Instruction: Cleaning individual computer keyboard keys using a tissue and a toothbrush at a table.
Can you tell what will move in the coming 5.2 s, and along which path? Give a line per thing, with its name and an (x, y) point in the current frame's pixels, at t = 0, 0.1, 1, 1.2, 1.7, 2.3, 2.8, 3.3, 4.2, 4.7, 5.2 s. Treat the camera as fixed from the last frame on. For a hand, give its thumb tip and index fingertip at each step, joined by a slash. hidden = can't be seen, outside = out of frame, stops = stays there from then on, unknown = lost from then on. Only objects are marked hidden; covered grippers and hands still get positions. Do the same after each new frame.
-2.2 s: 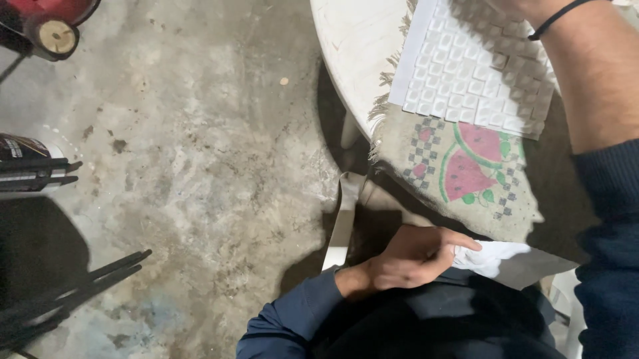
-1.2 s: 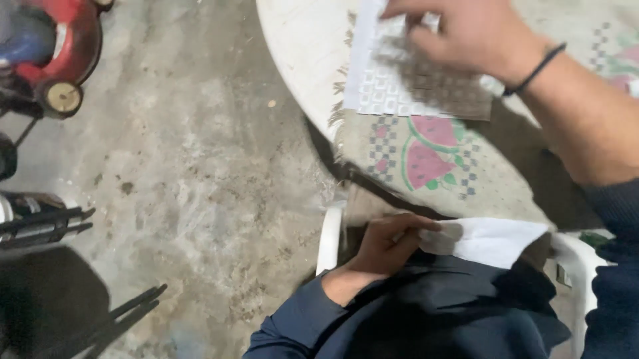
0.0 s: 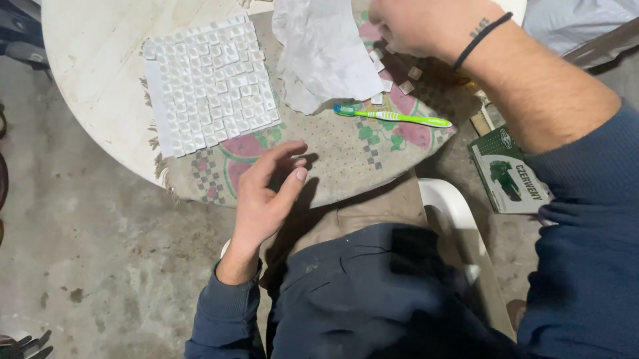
green toothbrush: (391, 117) (391, 117) (391, 117) (391, 117) (386, 109) (526, 21) (499, 43) (509, 53) (533, 61) (531, 44) (424, 108)
white keycap: hidden hidden (320, 170) (328, 176) (312, 179) (309, 169) (329, 167) (454, 70) (472, 63) (457, 40) (385, 66)
amber glass mug: hidden (474, 33) (474, 33) (474, 33) (474, 33) (474, 33) (474, 33) (474, 33) (503, 43) (487, 19) (495, 18)
left hand: (301, 172)/(295, 144) (305, 174)/(304, 149) (316, 176)/(323, 145) (328, 184)/(334, 155) (312, 187)/(314, 169) (306, 178)/(305, 161) (329, 176)/(332, 158) (456, 80)/(463, 56) (474, 76)/(474, 52) (465, 48)/(459, 32) (384, 74)/(391, 59)
right hand: (375, 42)/(380, 31) (380, 51)/(382, 40) (340, 174)/(333, 159) (337, 187)/(338, 172) (396, 122)/(398, 104) (548, 26)/(553, 16) (526, 45)/(513, 28) (523, 68)/(521, 52) (536, 83)/(536, 68) (543, 73)/(534, 39) (430, 133)/(431, 103)

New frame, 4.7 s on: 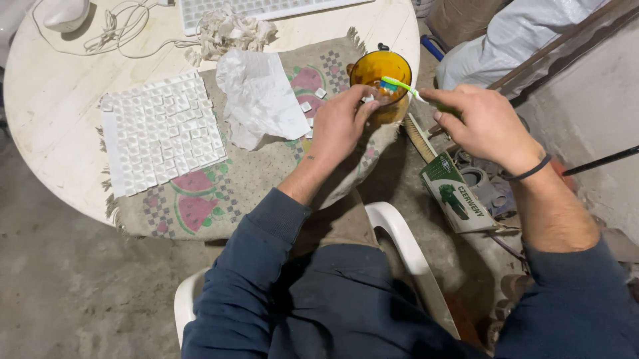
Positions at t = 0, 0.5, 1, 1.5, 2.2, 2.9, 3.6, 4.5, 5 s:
green toothbrush: (421, 97) (348, 156) (317, 177) (327, 190) (325, 204) (322, 215) (302, 225) (310, 223) (318, 228)
white keycap: (368, 99) (312, 125) (296, 161) (297, 169) (289, 180) (280, 209) (265, 201) (272, 204) (277, 213)
left hand: (375, 104)/(369, 93) (311, 131)/(316, 119) (288, 166)/(297, 153) (296, 171)/(297, 159) (292, 188)/(292, 175) (284, 217)/(283, 199) (264, 216)/(267, 195) (268, 216)/(279, 199) (269, 220)/(281, 205)
right hand: (438, 117)/(424, 93) (361, 174)/(356, 150) (332, 195)/(327, 174) (337, 206)/(334, 187) (336, 213)/(333, 198) (339, 223)/(331, 216) (316, 233)/(312, 219) (318, 229)/(315, 220) (328, 232)/(323, 226)

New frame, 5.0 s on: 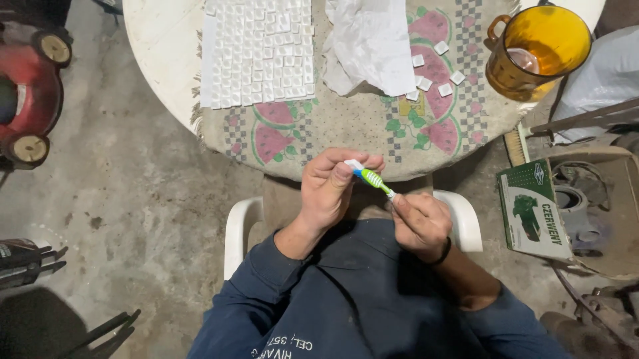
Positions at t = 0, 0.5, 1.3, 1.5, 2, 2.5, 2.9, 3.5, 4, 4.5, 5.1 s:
green toothbrush: (391, 194) (398, 185) (399, 186) (386, 182) (392, 178) (388, 178) (384, 173) (387, 175) (386, 180) (380, 177) (380, 179)
white keycap: (352, 165) (371, 170) (350, 156) (346, 158) (348, 149) (351, 155) (348, 150) (348, 148) (349, 154) (344, 143) (347, 140)
left hand: (343, 169)/(359, 158) (368, 176)/(375, 165) (346, 162)/(359, 148) (350, 164)/(362, 147) (343, 155)/(354, 129) (351, 162)/(354, 145) (347, 158)/(352, 146) (344, 157)/(345, 145) (353, 165)/(352, 144) (344, 154)/(345, 134) (337, 144)/(345, 132)
right hand: (392, 202)/(394, 195) (398, 197)/(402, 187) (402, 203)/(404, 184) (396, 199)/(394, 183) (396, 196)/(397, 176) (397, 196)/(393, 179) (396, 191)/(390, 174) (397, 194)/(392, 178) (391, 194)/(393, 177) (390, 196)/(386, 179) (390, 197)/(387, 180)

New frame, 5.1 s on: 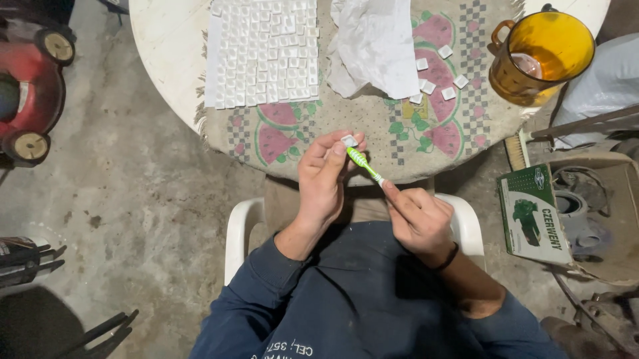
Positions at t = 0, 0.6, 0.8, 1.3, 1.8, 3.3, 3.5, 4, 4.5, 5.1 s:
green toothbrush: (380, 181) (388, 175) (381, 172) (383, 171) (383, 169) (400, 183) (395, 185) (396, 182) (387, 181) (382, 184)
white keycap: (348, 142) (354, 143) (355, 144) (352, 143) (362, 148) (352, 159) (355, 167) (360, 165) (359, 167) (349, 169)
left hand: (338, 145)/(347, 134) (351, 147)/(357, 141) (349, 149)/(355, 144) (348, 147)/(356, 140) (358, 153)/(364, 143) (351, 164)/(360, 161) (354, 170)/(360, 171) (360, 172)/(363, 172) (363, 174)/(364, 176) (358, 178)/(360, 174)
right hand: (390, 199)/(387, 182) (392, 193)/(393, 175) (384, 189)/(387, 172) (388, 187)/(389, 172) (384, 186)/(387, 169) (407, 197)/(407, 184) (405, 199)/(400, 186) (404, 196)/(402, 183) (392, 194)/(393, 182) (390, 192)/(390, 182)

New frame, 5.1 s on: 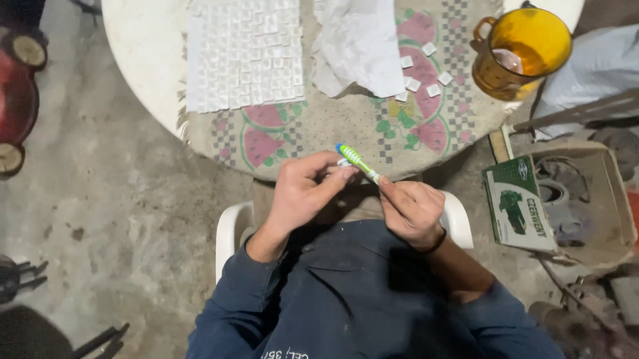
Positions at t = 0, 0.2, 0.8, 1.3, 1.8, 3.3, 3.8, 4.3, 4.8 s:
green toothbrush: (376, 177) (382, 174) (380, 176) (377, 179) (384, 185) (418, 195) (416, 191) (407, 179) (406, 186)
white keycap: (343, 163) (349, 157) (344, 156) (332, 148) (333, 183) (351, 184) (347, 163) (348, 173) (341, 181)
left hand: (352, 172)/(354, 168) (352, 167)/(354, 157) (345, 164)/(346, 155) (336, 158)/(339, 146) (341, 192)/(340, 187) (353, 192)/(349, 187) (345, 171)/(349, 164) (352, 181)/(350, 180) (346, 190)/(345, 188)
right hand: (384, 187)/(384, 176) (389, 185)/(387, 176) (385, 187)/(386, 178) (385, 189)/(383, 181) (412, 202)/(391, 188) (435, 206)/(423, 197) (422, 201)/(417, 193) (424, 192)/(409, 181) (421, 198)/(406, 190)

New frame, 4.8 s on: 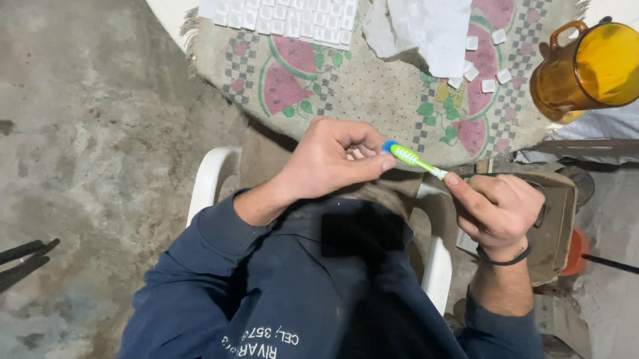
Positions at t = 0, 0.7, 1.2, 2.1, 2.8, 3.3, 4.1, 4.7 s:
green toothbrush: (439, 174) (450, 132) (442, 109) stops
white tissue: (419, 28) (419, 28) (419, 28) (450, 177) (451, 175) (413, 157) (408, 160) (408, 159)
white keycap: (385, 153) (373, 158) (365, 152) hidden hidden hidden hidden hidden
left hand: (390, 165)/(385, 161) (369, 167)/(370, 161) (362, 162)/(362, 155) (420, 165)/(433, 142) (428, 191)/(445, 146) (419, 157)/(433, 128) (416, 153)/(427, 141) (400, 146)/(409, 127)
right hand: (451, 190)/(445, 178) (466, 151)/(470, 135) (435, 53)/(461, 4) (495, 194)/(470, 136) (475, 168)/(496, 152) (426, 170)/(434, 154) (424, 154)/(440, 140) (406, 168)/(432, 141)

